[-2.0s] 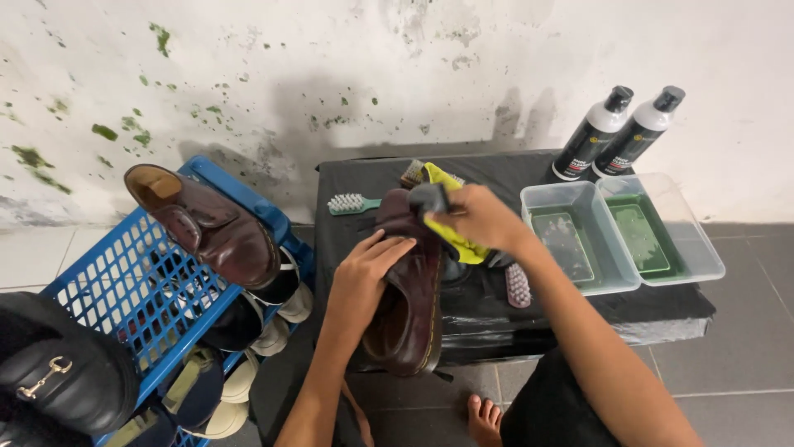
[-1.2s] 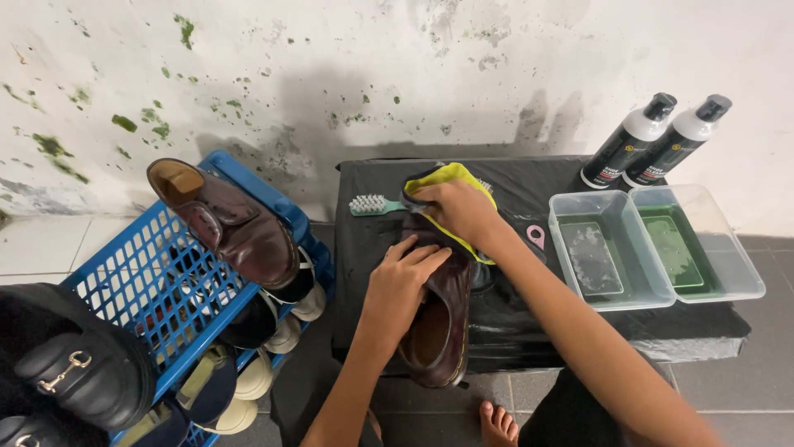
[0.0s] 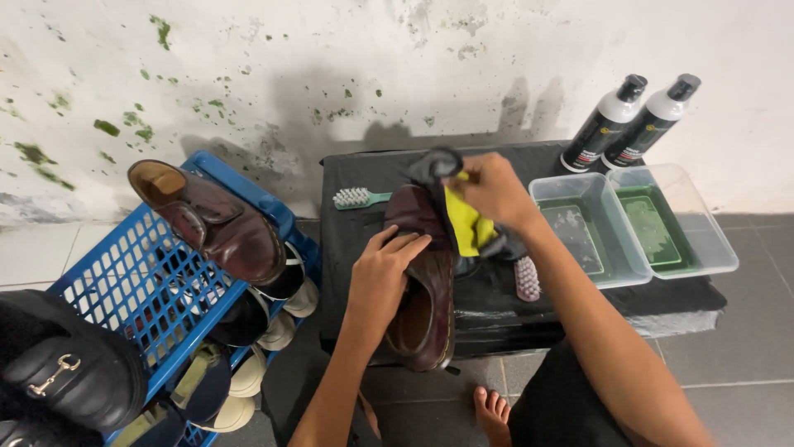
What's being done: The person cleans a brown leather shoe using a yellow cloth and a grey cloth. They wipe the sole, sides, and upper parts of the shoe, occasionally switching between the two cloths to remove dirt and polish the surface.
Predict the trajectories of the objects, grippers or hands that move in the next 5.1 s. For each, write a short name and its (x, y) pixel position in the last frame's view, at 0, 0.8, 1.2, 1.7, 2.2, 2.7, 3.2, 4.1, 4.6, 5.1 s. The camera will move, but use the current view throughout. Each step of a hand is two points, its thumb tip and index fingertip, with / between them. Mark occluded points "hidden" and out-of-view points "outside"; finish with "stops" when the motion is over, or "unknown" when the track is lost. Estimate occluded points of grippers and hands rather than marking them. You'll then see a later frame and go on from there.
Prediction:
yellow and grey cloth: (462, 209) (439, 184) (446, 207) (434, 203) (434, 207) (492, 165) (454, 192) (455, 198) (449, 216) (431, 209)
left hand: (394, 265)/(432, 237) (396, 266)/(416, 236) (396, 266)/(415, 237) (399, 264)/(415, 238) (398, 263)/(415, 239) (397, 264)/(413, 238) (402, 262)/(414, 239) (394, 267)/(408, 241) (397, 266)/(408, 239) (406, 269)/(399, 225)
right hand: (453, 192)/(451, 185) (452, 198)/(430, 190) (426, 183)/(419, 167) (496, 255)/(470, 202) (484, 231)/(462, 181) (513, 137)/(519, 115) (421, 213)/(422, 182) (436, 207)/(410, 197) (440, 215)/(426, 205) (421, 193)/(408, 181)

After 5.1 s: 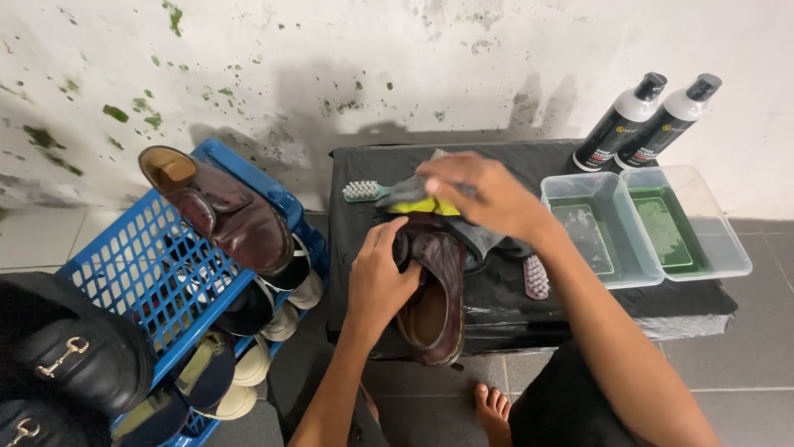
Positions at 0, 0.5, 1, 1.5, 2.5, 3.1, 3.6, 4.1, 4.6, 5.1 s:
yellow and grey cloth: (439, 204) (454, 191) (442, 190) (447, 189) (445, 185) (455, 185) (463, 170) (448, 189) (467, 196) (457, 186)
left hand: (412, 264)/(406, 220) (419, 258)/(402, 217) (417, 259)/(403, 221) (417, 257)/(392, 220) (413, 261)/(396, 237) (413, 261)/(399, 238) (408, 263)/(428, 230) (412, 264)/(426, 237) (414, 267)/(415, 240) (400, 263)/(411, 249)
right hand: (429, 187)/(416, 175) (432, 206)/(418, 194) (453, 222)/(442, 193) (433, 208)/(433, 210) (419, 198)/(417, 192) (476, 176)/(476, 166) (495, 148)/(495, 136) (434, 230)/(431, 220) (411, 211)/(412, 206) (437, 208)/(434, 201)

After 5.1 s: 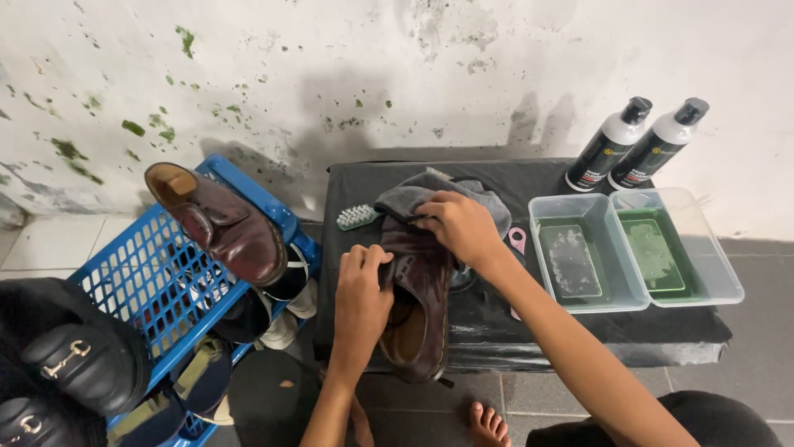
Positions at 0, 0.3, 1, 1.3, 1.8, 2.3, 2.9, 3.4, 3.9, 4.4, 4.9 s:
brown leather shoe: (417, 293) (417, 295) (402, 299) (402, 302) (404, 301) (406, 291) (404, 304) (409, 292) (406, 292) (406, 293) (413, 286)
yellow and grey cloth: (442, 204) (441, 201) (432, 204) (435, 202) (439, 204) (426, 196) (424, 205) (432, 196) (413, 197) (432, 209) (457, 168)
left hand: (380, 278)/(388, 265) (391, 279)/(392, 261) (381, 291)/(381, 257) (375, 295)/(371, 259) (379, 295)/(377, 259) (381, 299)/(376, 261) (380, 297)/(374, 262) (371, 290)/(371, 271) (368, 291)/(371, 274) (372, 295)/(370, 275) (394, 299)/(382, 266)
right hand: (422, 225)/(420, 217) (418, 233)/(414, 216) (383, 232)/(375, 217) (394, 225)/(390, 218) (375, 226)/(377, 214) (426, 213)/(418, 200) (370, 254)/(365, 253) (396, 214)/(395, 214) (422, 224)/(405, 206) (461, 234)/(447, 229) (491, 153)/(478, 137)

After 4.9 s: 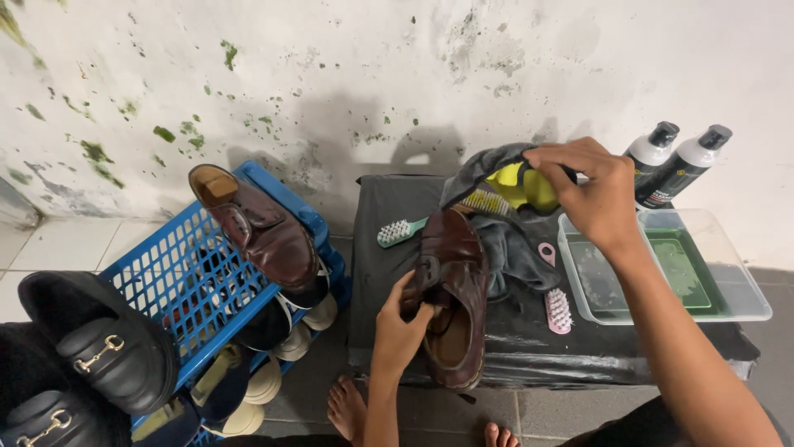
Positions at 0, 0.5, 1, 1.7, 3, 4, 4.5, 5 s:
brown leather shoe: (450, 296) (443, 293) (426, 269) (420, 268) (409, 267) (420, 271) (428, 272) (428, 263)
yellow and grey cloth: (509, 181) (511, 183) (492, 213) (470, 232) (508, 219) (458, 223) (462, 238) (463, 240)
left hand: (432, 308)/(418, 275) (417, 307)/(407, 275) (388, 290)/(394, 282) (383, 291)/(389, 283) (368, 296)/(376, 284) (381, 295)/(388, 282) (392, 297)/(402, 288) (397, 272)/(390, 241)
right hand: (542, 168)/(532, 152) (555, 155)/(547, 137) (486, 202)/(478, 184) (500, 260)/(466, 246) (534, 220)/(533, 180) (459, 254)/(449, 223) (461, 267)/(454, 242) (453, 244)/(446, 226)

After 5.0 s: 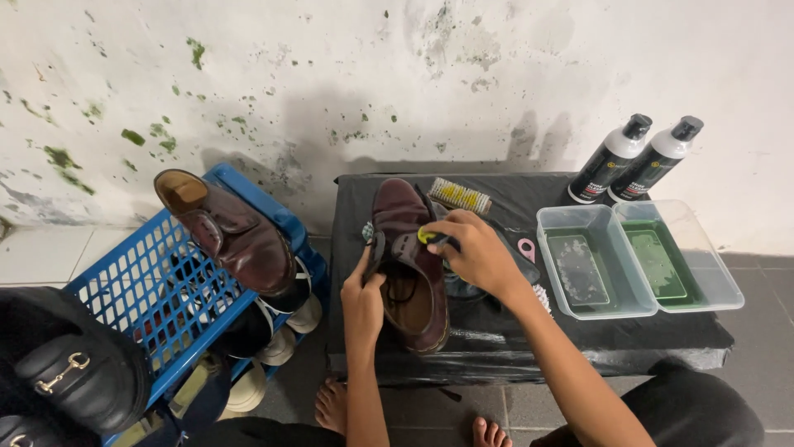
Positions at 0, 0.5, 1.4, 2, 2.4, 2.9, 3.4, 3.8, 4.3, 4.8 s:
left hand: (377, 276)/(369, 244) (390, 267)/(368, 228) (389, 275)/(373, 226) (390, 262)/(381, 227) (385, 262)/(379, 226) (392, 270)/(377, 226) (382, 267)/(376, 228) (382, 270)/(370, 229) (379, 266)/(367, 228) (383, 267)/(373, 228)
right hand: (432, 245)/(424, 226) (414, 242)/(405, 225) (430, 253)/(423, 232) (441, 233)/(432, 215) (432, 259)/(415, 249) (436, 254)/(418, 246) (441, 254)/(425, 244) (431, 263)/(417, 253) (401, 265)/(398, 246) (421, 256)/(410, 236)

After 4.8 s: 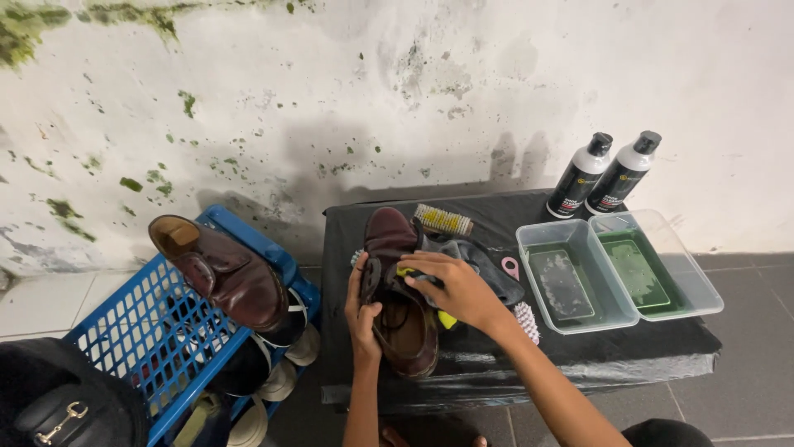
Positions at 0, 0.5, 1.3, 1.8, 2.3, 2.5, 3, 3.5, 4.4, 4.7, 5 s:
yellow and grey cloth: (437, 273) (429, 267) (429, 266) (430, 272) (437, 269) (442, 278) (445, 287) (449, 275) (440, 277) (439, 272) (439, 268)
right hand: (411, 279)/(399, 260) (407, 269)/(396, 253) (408, 309)/(394, 272) (408, 301)/(398, 280) (411, 277)/(406, 264) (429, 304)/(419, 289) (432, 302)/(428, 284) (437, 285)/(435, 281) (425, 275)/(415, 261) (413, 301)/(403, 292) (417, 283)/(410, 278)

